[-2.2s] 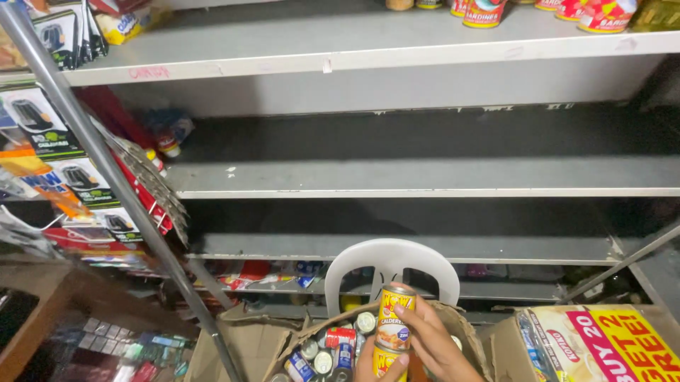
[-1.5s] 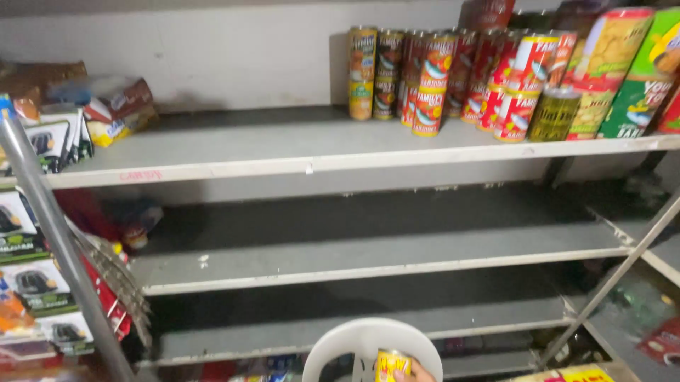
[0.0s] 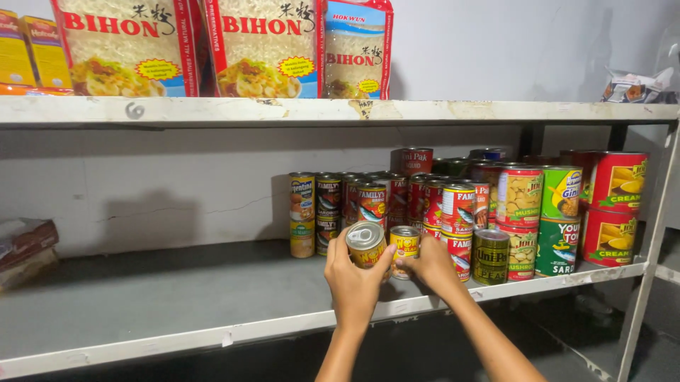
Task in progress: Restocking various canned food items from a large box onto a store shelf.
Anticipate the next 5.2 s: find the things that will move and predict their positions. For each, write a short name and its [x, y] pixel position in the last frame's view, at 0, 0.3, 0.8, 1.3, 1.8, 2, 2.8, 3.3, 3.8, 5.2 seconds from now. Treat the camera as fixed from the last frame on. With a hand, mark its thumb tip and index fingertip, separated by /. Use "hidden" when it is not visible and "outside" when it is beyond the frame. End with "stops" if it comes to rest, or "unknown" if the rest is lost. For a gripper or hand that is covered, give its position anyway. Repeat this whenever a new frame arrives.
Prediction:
yellow Wow Ulam can: [405, 250] [392, 235] stops
yellow Wow Ulam can: [367, 246] [374, 258] [375, 250] [390, 257] [403, 238] [413, 200] [390, 200] [390, 200] [390, 199] [398, 207]
left hand: [391, 248]/[355, 230] [395, 260]/[360, 239] [397, 255]/[365, 238] [407, 272]/[377, 234] [399, 275]/[380, 236] [391, 285]/[386, 287] [389, 289]/[385, 293] [388, 290]/[385, 294] [388, 287]/[385, 291] [382, 343]/[388, 292]
right hand: [397, 262]/[413, 250] [389, 247]/[406, 246] [390, 248]/[401, 245] [391, 264]/[384, 247] [392, 259]/[402, 230] [396, 215]/[416, 196] [395, 209]/[401, 205] [397, 208]/[407, 182] [394, 211]/[401, 205] [406, 314]/[409, 282]

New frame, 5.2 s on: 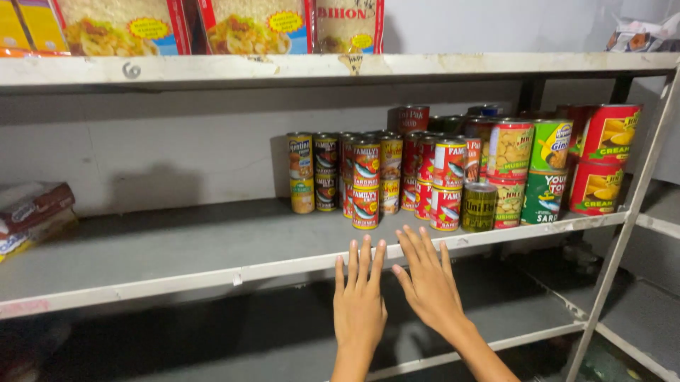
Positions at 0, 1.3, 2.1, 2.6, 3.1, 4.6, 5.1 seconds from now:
left hand: [374, 293]/[380, 244] outside outside outside outside outside unknown
right hand: [398, 265]/[401, 234] outside outside outside outside outside outside

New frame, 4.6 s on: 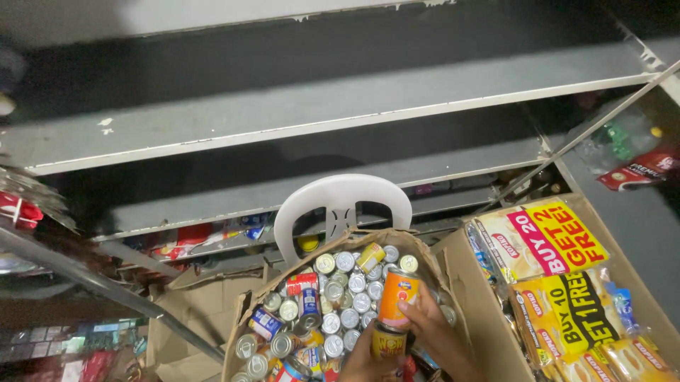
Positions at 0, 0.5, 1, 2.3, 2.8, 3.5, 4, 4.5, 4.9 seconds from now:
orange-yellow Wow Ulam can with pink band: [398, 299] [419, 263] [460, 169] outside outside outside stops
yellow Wow Ulam can: [389, 346] [379, 275] [368, 188] outside outside outside outside outside outside
right hand: [403, 304]/[398, 282] [424, 267]/[416, 247] [463, 185]/[453, 158] outside outside outside outside outside outside

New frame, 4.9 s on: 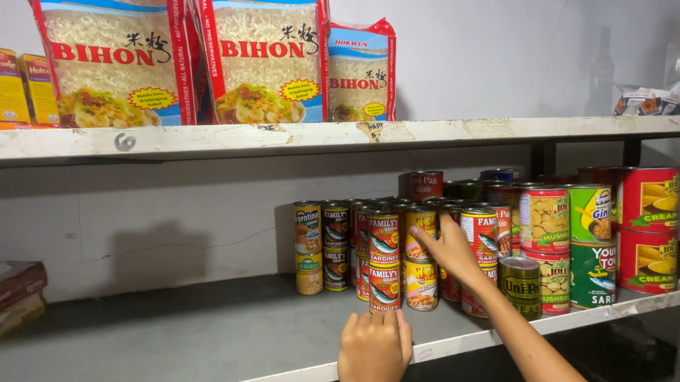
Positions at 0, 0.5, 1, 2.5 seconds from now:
left hand: [400, 315]/[390, 330] [399, 314]/[390, 329] [398, 313]/[390, 327] outside
right hand: [414, 229]/[426, 211] [415, 231]/[427, 214] [411, 241]/[426, 229] outside

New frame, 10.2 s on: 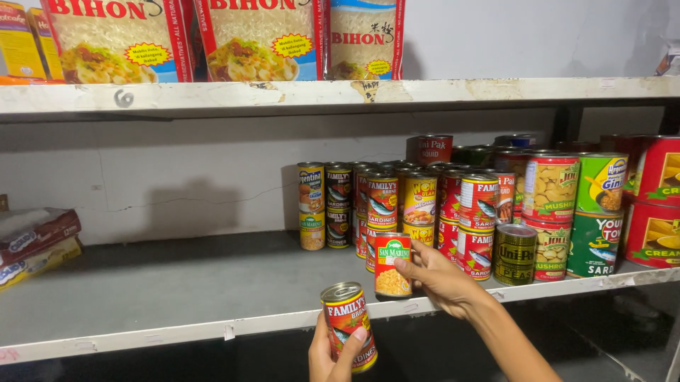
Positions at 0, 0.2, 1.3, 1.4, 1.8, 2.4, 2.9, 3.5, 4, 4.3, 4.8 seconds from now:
red and green San Marino can: [393, 266] [396, 267] [394, 267] [404, 266] [421, 260] [436, 262] stops
red Family's sardines can: [348, 327] [351, 329] [351, 330] [351, 331] [351, 328] [353, 330] [354, 326] [453, 205] [438, 210] stops
left hand: [362, 331]/[346, 300] [363, 335]/[346, 301] [365, 336]/[345, 301] [365, 337]/[346, 302] [366, 334]/[345, 297] [367, 338]/[346, 298] [370, 335]/[345, 295] [431, 306]/[383, 259] [423, 304]/[388, 265] stops
right hand: [394, 262]/[389, 245] [400, 257]/[388, 247] [399, 264]/[398, 240] [404, 268]/[405, 240] [417, 265]/[427, 236] [432, 260]/[459, 228] [438, 281]/[452, 244] [440, 216]/[469, 169] [425, 209]/[452, 175] [428, 207]/[454, 174] [425, 235]/[466, 195]

